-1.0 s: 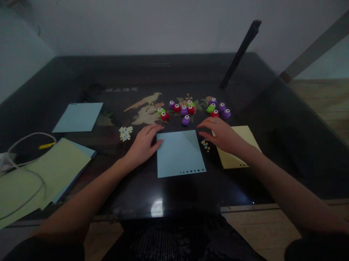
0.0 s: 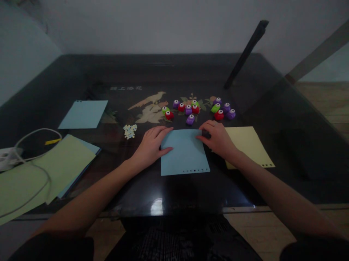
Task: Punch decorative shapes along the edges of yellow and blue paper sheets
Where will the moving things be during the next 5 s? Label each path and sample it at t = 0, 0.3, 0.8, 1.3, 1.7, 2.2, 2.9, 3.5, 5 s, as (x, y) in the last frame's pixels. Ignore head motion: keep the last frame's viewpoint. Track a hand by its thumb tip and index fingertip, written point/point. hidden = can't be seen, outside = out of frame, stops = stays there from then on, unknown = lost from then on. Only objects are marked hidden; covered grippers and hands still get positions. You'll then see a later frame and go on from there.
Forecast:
light blue paper sheet: (184, 152) (184, 150) (183, 142) (183, 138) (186, 139) (187, 135) (213, 122) (227, 116) (245, 104)
red craft punch: (170, 115) (170, 115) (170, 115) (170, 115) (170, 115) (170, 115) (170, 115) (169, 116) (210, 128)
left hand: (171, 146)/(173, 129) (167, 140)/(165, 121) (169, 140)/(171, 141) (169, 138)/(169, 140) (170, 140)/(170, 142) (165, 134)/(168, 142) (161, 119)/(162, 115) (170, 118)/(170, 114) (214, 128)/(210, 129)
right hand: (197, 135)/(198, 133) (197, 134)/(203, 136) (201, 135)/(203, 136) (200, 141)/(198, 141) (199, 143)/(198, 142) (201, 140)/(199, 139) (225, 128)/(226, 132) (237, 125)/(241, 130) (252, 121)/(252, 124)

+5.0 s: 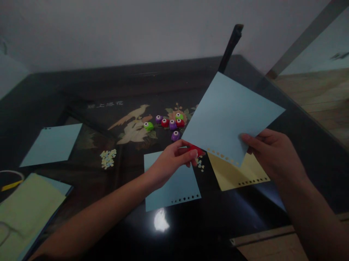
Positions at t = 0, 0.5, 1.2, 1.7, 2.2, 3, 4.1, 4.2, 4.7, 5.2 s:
light blue paper sheet: (229, 119) (231, 119) (231, 117) (230, 122) (228, 125) (225, 126) stops
red craft punch: (195, 150) (199, 151) (201, 152) (200, 152) (202, 152) stops
left hand: (199, 150)/(196, 149) (204, 157)/(201, 152) (205, 158)/(200, 156) (205, 159)/(199, 156) (206, 162)/(200, 158) (205, 158)/(198, 157) stops
right hand: (240, 136)/(240, 137) (238, 140)/(239, 140) (235, 141)/(239, 145) (234, 144)/(241, 149) (233, 146)/(236, 148) stops

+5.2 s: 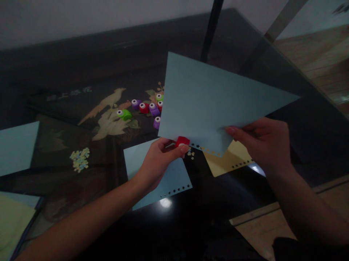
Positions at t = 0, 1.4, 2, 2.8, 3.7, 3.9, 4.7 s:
light blue paper sheet: (214, 104) (220, 99) (221, 96) (219, 95) (223, 100) (225, 99) (230, 90)
red craft punch: (183, 143) (182, 144) (182, 144) (182, 145) (186, 145) (187, 147) (186, 154)
left hand: (191, 146)/(184, 146) (191, 148)/(183, 147) (190, 148)/(181, 144) (189, 149)/(185, 145) (195, 151)/(190, 145) (196, 154)/(191, 146) (192, 164)/(193, 143)
right hand: (224, 129)/(226, 132) (226, 131)/(229, 133) (225, 131)/(230, 133) (226, 132)/(230, 133) (227, 130)/(232, 132) (229, 129)/(234, 131) (233, 124)/(243, 133)

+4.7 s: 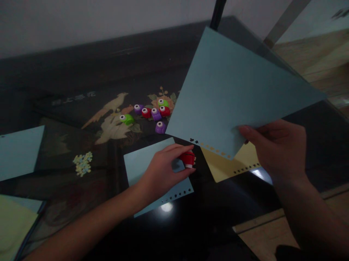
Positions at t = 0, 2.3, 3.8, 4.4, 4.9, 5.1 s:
light blue paper sheet: (232, 96) (272, 99) (274, 99) (236, 138) (237, 147) (234, 148)
red craft punch: (188, 159) hidden hidden hidden (189, 99) (189, 99)
left hand: (194, 169)/(195, 148) (193, 108)/(195, 101) (206, 98)/(208, 89) (201, 116)/(208, 105) (202, 127)/(205, 119) (201, 130)/(202, 123)
right hand: (235, 129)/(245, 138) (277, 120)/(274, 123) (281, 118)/(279, 123) (254, 132)/(247, 124) (251, 138)/(250, 118) (247, 140)/(246, 121)

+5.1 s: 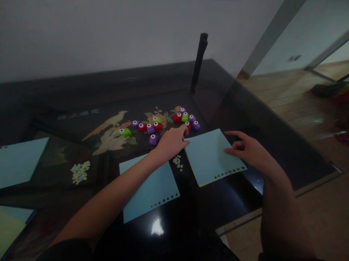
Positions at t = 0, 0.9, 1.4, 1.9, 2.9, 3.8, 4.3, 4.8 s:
light blue paper sheet: (149, 188) (149, 188) (149, 188) (149, 188) (149, 188) (149, 188) (145, 185) (138, 181)
left hand: (188, 142)/(188, 136) (187, 143)/(187, 139) (188, 143)/(188, 139) (188, 143)/(189, 139) (121, 164)/(126, 157) (134, 177)/(133, 160) (134, 175)/(131, 155) unknown
right hand: (224, 150)/(223, 135) (223, 152)/(219, 140) (223, 152)/(219, 141) (223, 152)/(221, 143) (178, 153)/(176, 152) (163, 160)/(159, 152) (163, 153)/(159, 152) (161, 148)/(161, 144)

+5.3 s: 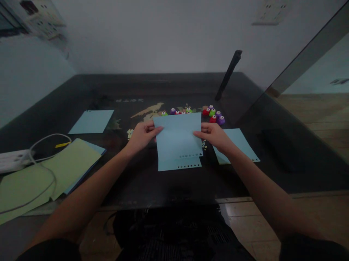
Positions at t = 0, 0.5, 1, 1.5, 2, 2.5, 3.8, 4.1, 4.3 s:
light blue paper sheet: (179, 136) (181, 135) (180, 140) (172, 130) (169, 122) (156, 115) (184, 119) (195, 111) (191, 113)
red craft punch: (189, 115) (189, 115) (189, 115) (189, 115) (189, 115) (189, 115) (214, 126) (214, 132) (213, 131)
left hand: (163, 130)/(164, 130) (165, 133)/(163, 140) (170, 145)/(166, 151) (168, 138)/(163, 143) (169, 137)/(165, 143) (159, 131)/(156, 136) (187, 135)/(184, 137) (192, 130)/(189, 135) (189, 132)/(185, 140)
right hand: (192, 134)/(191, 131) (193, 133)/(191, 132) (192, 133)/(191, 136) (198, 124)/(195, 129) (203, 119)/(201, 124) (193, 116)/(191, 115) (209, 131)/(209, 125) (212, 138)/(211, 130) (213, 136)/(210, 130)

